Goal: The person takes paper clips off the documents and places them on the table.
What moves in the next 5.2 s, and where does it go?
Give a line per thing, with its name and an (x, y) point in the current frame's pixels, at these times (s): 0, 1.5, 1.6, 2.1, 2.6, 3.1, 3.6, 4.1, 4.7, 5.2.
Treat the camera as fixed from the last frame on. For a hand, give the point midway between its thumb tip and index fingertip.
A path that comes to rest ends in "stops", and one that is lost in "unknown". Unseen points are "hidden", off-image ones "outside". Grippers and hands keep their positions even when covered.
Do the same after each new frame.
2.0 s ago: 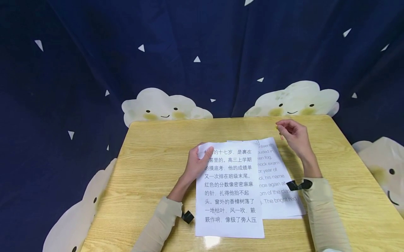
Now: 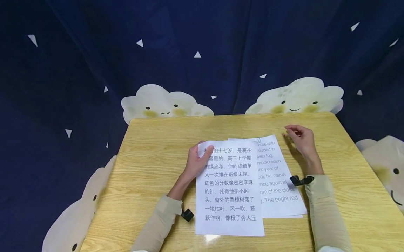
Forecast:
Chinese text document: (229, 186) (229, 186) (229, 186) (221, 181) (204, 175) (202, 176) (201, 178) (198, 176) (189, 171) (189, 170)
left hand: (215, 148) (215, 147) (215, 147) (206, 143) (190, 139) (190, 141) (190, 142) (185, 142) (179, 139) (176, 130)
right hand: (288, 128) (292, 131) (292, 131) (291, 133) (291, 132) (299, 131) (288, 141) (286, 143) stops

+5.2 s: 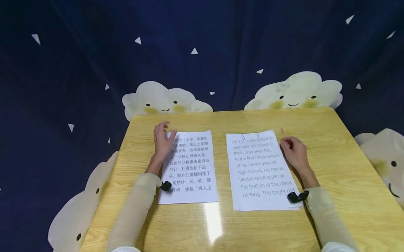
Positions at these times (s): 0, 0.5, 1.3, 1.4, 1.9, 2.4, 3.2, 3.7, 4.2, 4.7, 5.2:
English text document: (260, 169) (260, 169) (263, 171) (263, 171) (263, 171) (260, 171) (255, 169) (248, 171) (243, 171) (240, 170) (244, 170)
blue paper clip: (243, 137) (243, 137) (243, 137) (243, 137) (243, 136) (244, 135) (243, 132) (238, 132) stops
left hand: (176, 127) (216, 142) (232, 143) (232, 143) (238, 140) (241, 137) (237, 136) (232, 137) stops
right hand: (283, 140) (283, 141) (281, 143) (281, 143) (280, 144) (280, 142) (267, 120) (260, 126) stops

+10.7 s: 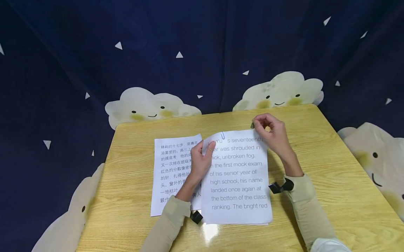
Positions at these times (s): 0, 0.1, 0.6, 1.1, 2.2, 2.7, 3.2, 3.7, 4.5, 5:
green paper clip: (252, 125) (253, 125) (256, 124) (258, 124) (266, 122) (267, 121) (268, 121) (269, 122) (269, 123) (270, 125)
right hand: (256, 123) (257, 122) (259, 121) (261, 121) (268, 119) (269, 118) (271, 118) (272, 118) (270, 121) (271, 122)

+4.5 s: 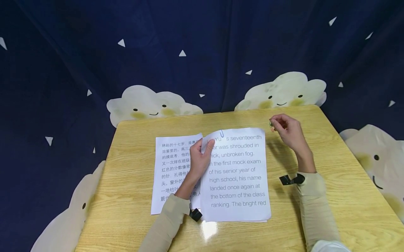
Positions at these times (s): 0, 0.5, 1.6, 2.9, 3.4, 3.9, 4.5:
right hand: (272, 121) (273, 123) (273, 127) (276, 135) (276, 135) (276, 136) (277, 129)

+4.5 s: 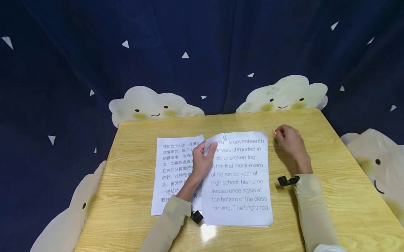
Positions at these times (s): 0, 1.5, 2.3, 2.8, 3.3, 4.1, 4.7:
English text document: (236, 178) (238, 182) (241, 186) stops
blue paper clip: (225, 137) (228, 140) (232, 143) stops
left hand: (218, 143) (222, 145) (226, 148) stops
right hand: (279, 132) (256, 127) (240, 139) (235, 141) stops

